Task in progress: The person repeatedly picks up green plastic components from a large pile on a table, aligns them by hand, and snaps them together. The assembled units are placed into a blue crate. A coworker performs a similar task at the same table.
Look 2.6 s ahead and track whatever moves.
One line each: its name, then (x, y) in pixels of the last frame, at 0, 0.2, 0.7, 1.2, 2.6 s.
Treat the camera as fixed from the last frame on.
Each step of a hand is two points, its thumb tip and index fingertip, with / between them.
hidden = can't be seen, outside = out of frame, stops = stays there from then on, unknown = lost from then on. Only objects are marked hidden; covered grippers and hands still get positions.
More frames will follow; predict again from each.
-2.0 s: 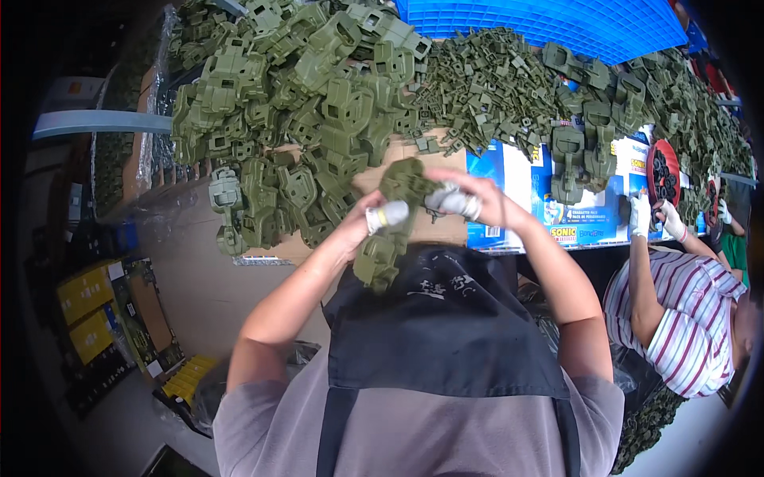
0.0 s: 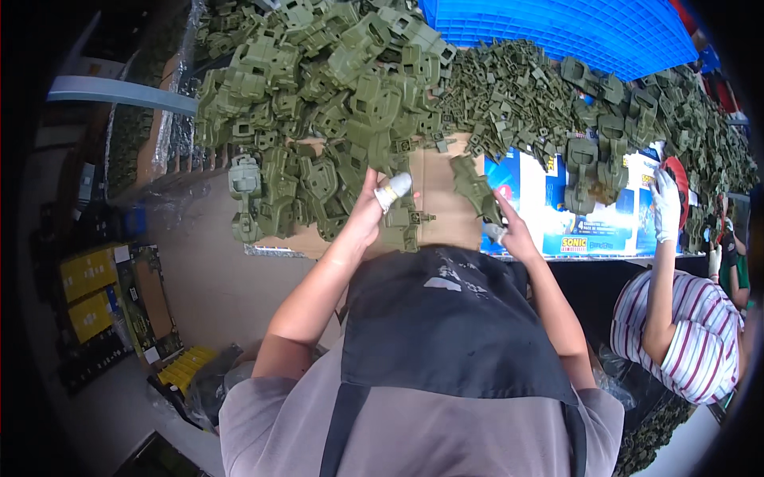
green plastic toy vehicle shell half: (401, 215) (408, 192) (403, 187) (402, 196) (438, 234)
green plastic toy vehicle shell half: (476, 191) (443, 190) (431, 192) (426, 203) (442, 245)
left hand: (392, 176)/(394, 163) (430, 193)/(401, 156) (436, 200)/(406, 160) (419, 196)/(393, 163) (405, 246)/(412, 204)
right hand: (488, 228)/(493, 191) (449, 241)/(458, 194) (436, 243)/(453, 189) (451, 230)/(447, 203) (470, 244)/(475, 201)

